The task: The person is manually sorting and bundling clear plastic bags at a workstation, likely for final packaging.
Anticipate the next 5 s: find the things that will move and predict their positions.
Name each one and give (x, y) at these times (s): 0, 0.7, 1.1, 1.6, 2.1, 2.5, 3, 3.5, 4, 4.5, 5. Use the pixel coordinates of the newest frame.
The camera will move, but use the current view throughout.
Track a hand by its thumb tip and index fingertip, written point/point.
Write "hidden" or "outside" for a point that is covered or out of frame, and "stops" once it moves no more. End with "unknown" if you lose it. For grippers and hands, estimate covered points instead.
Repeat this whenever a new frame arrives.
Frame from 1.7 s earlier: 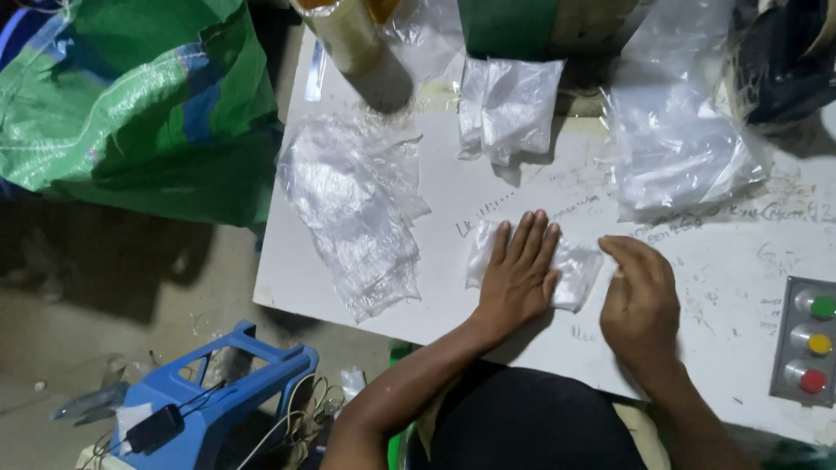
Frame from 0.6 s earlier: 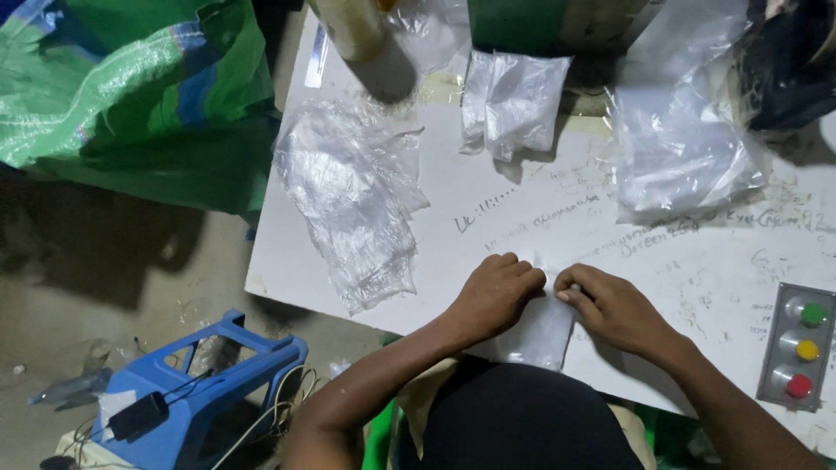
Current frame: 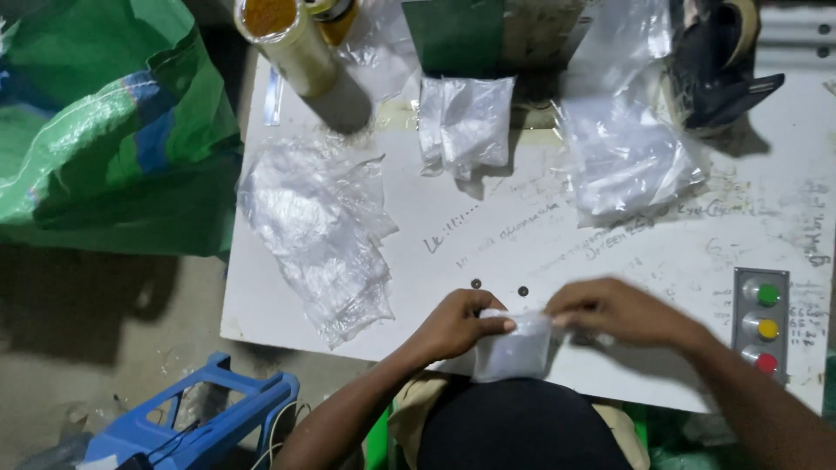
folded packet of clear plastic bags: (513, 346) (492, 237) (512, 239) (447, 215) stops
bundle of clear plastic bags: (630, 159) (630, 159) (630, 159) (630, 159) (600, 205) (633, 218) (581, 209) (574, 218) (571, 225) (594, 248) (624, 234)
clear plastic wrapper pouch: hidden hidden hidden hidden hidden hidden hidden hidden hidden (370, 228) (574, 230)
left hand: (512, 319)/(507, 315) (503, 256)/(499, 249) (532, 257)/(528, 259) (419, 213)/(406, 185) (554, 219)/(508, 180) (585, 208)/(592, 204) (549, 214)/(535, 200) (563, 220)/(549, 224) (448, 236)/(438, 216) (380, 244)/(386, 236) (544, 206)/(568, 218)
right hand: (561, 308)/(555, 311) (761, 103)/(759, 124) (544, 242)/(559, 266) (647, 137)/(655, 117) (594, 203)/(636, 182) (612, 221)/(612, 197) (573, 267)/(615, 204) (556, 236)/(569, 213) (577, 228)/(592, 205) (606, 243)/(615, 220) (622, 267)/(624, 227)

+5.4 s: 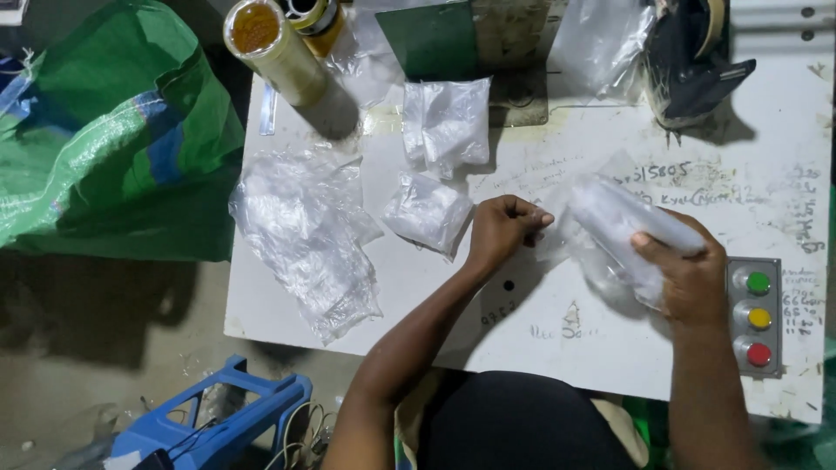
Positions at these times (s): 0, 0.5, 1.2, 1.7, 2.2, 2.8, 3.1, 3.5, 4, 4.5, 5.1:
bundle of clear plastic bags: (624, 232) (579, 241) (566, 201) (530, 238) (543, 225) (545, 264) (544, 277) (531, 325) (528, 330) (520, 198) (530, 205)
clear plastic wrapper pouch: (555, 225) (562, 233) (566, 201) (530, 238) (543, 226) (545, 260) (544, 277) (531, 325) (528, 330) (520, 198) (530, 205)
left hand: (553, 213)/(541, 222) (545, 227)/(547, 208) (597, 252)/(598, 244) (543, 223)/(557, 198) (542, 226)/(538, 189) (520, 219)/(529, 222) (534, 251)/(532, 227) (527, 287)/(526, 275) (525, 301)/(517, 293) (522, 218)/(522, 210) (543, 231)/(546, 232)
right hand: (633, 242)/(643, 216) (597, 255)/(586, 232) (598, 206)/(597, 212) (562, 216)/(544, 225) (516, 197)/(534, 148) (570, 265)/(573, 237) (552, 248)/(555, 231) (547, 292)/(542, 280) (554, 310)/(552, 318) (733, 39)/(725, 63) (669, 145)/(666, 161)

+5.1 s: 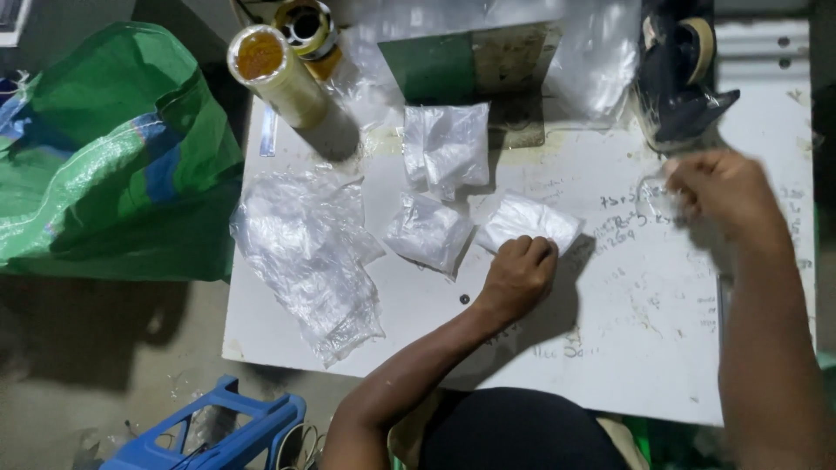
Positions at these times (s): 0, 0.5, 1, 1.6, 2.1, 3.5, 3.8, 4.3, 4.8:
folded packet of clear plastic bags: (428, 232) (428, 232) (433, 235) (449, 147) (443, 146) (450, 147) stops
bundle of clear plastic bags: (532, 226) (551, 263) (550, 212) (516, 138) (503, 141) (511, 138) stops
clear plastic wrapper pouch: (532, 226) (550, 264) (549, 212) (515, 138) hidden hidden hidden hidden hidden
left hand: (546, 252)/(548, 252) (544, 264)/(548, 263) (426, 246)/(448, 215) (460, 149)/(408, 116) (459, 134)/(451, 104) (461, 140)/(431, 106) (462, 140)/(430, 106) (328, 76)/(345, 90) (384, 3)/(396, 9)
right hand: (665, 169)/(663, 184) (553, 259)/(563, 272) (537, 208)/(561, 188) (509, 143)/(538, 106) (467, 142)/(468, 111) (655, 144)/(699, 127) (647, 152)/(698, 124) (610, 139)/(635, 124) (578, 13)/(626, 26)

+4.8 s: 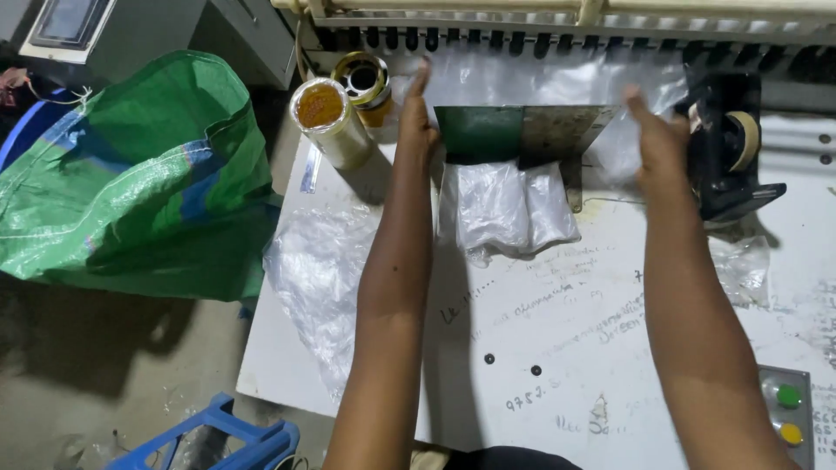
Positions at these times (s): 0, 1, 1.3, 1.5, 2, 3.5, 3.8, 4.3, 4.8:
bundle of clear plastic bags: (522, 81) (518, 336) (550, 353) (602, 297) (549, 323) (567, 367) (677, 380) (573, 367) (552, 366)
bundle of clear plastic bags: (637, 124) (642, 262) stops
clear plastic wrapper pouch: hidden hidden hidden hidden hidden (352, 326) (536, 338) (520, 314) (529, 342)
left hand: (434, 69)/(443, 73) (522, 318)/(517, 294) (545, 331)/(531, 320) (543, 323)/(549, 306) (520, 337)/(516, 304) (357, 313)/(359, 312) (506, 317)/(520, 337) (513, 298)/(510, 296) (530, 333)/(520, 326)
right hand: (620, 96)/(663, 108) (539, 346)/(534, 310) (556, 337)/(555, 337) (596, 344)/(593, 343) (555, 388)/(597, 326) (579, 366)/(583, 342) (672, 364)/(681, 348) (602, 386)/(565, 365) (569, 371)/(565, 340)

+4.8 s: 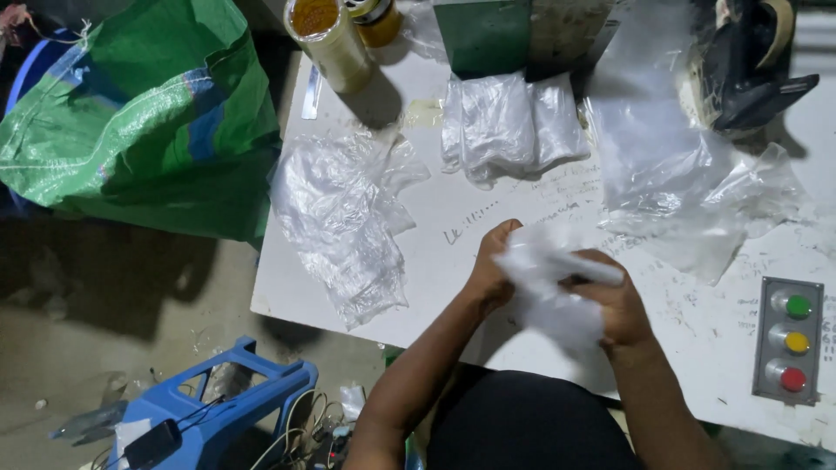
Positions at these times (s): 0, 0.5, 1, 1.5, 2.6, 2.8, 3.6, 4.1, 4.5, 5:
bundle of clear plastic bags: (555, 281) (593, 268) (568, 230) (538, 243) (554, 304) (546, 317) (550, 332) (496, 232) (514, 229) (553, 240)
clear plastic wrapper pouch: (533, 258) (584, 257) (560, 223) (538, 243) (554, 300) (546, 313) (550, 332) (496, 232) (514, 229) (553, 240)
left hand: (534, 248)/(524, 243) (563, 251)/(581, 240) (605, 267)/(604, 263) (575, 299)/(581, 287) (528, 271)/(527, 267) (528, 282)/(532, 261) (548, 316)/(537, 294) (493, 254)/(489, 248) (518, 257)/(518, 243) (549, 256)/(548, 254)
right hand: (572, 286)/(570, 256) (600, 266)/(585, 249) (597, 234)/(591, 236) (573, 255)/(565, 273) (563, 318)/(575, 296) (569, 293)/(575, 265) (553, 318)/(573, 327) outside/(811, 75) (782, 111)/(789, 131) (552, 247)/(564, 275)

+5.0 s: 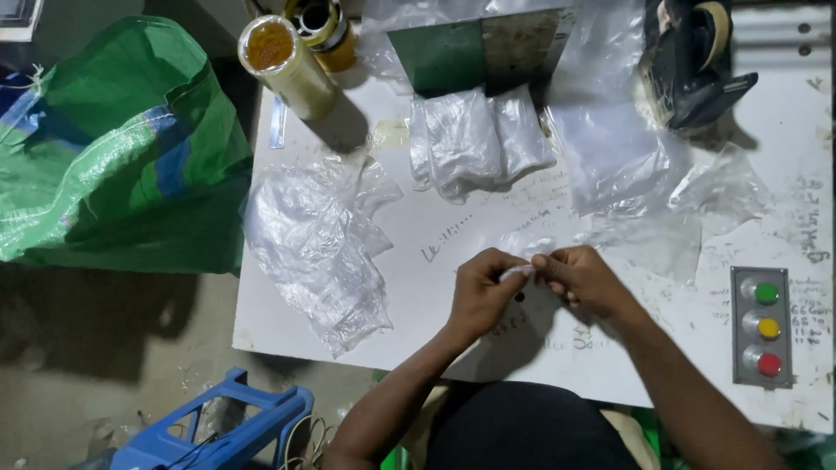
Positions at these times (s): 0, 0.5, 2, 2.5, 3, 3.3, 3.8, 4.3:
bundle of clear plastic bags: (525, 257) (422, 231) stops
bundle of clear plastic bags: (615, 159) (615, 159) (562, 254) (575, 267) (601, 265) (563, 249) (558, 247) (554, 268)
clear plastic wrapper pouch: (525, 257) (422, 231) stops
left hand: (526, 269)/(524, 267) (403, 216)/(376, 188) (560, 234)/(539, 228) (579, 259)/(534, 226) (559, 255)/(567, 246) (541, 279)/(537, 274) (520, 246)/(492, 228) (542, 267)/(535, 257)
right hand: (528, 259)/(543, 286) (625, 134)/(645, 109) (596, 260)/(589, 230) (568, 260)/(572, 235) (605, 279)/(603, 258) (560, 282)/(583, 305) (556, 263)/(566, 242) (548, 278)/(557, 246)

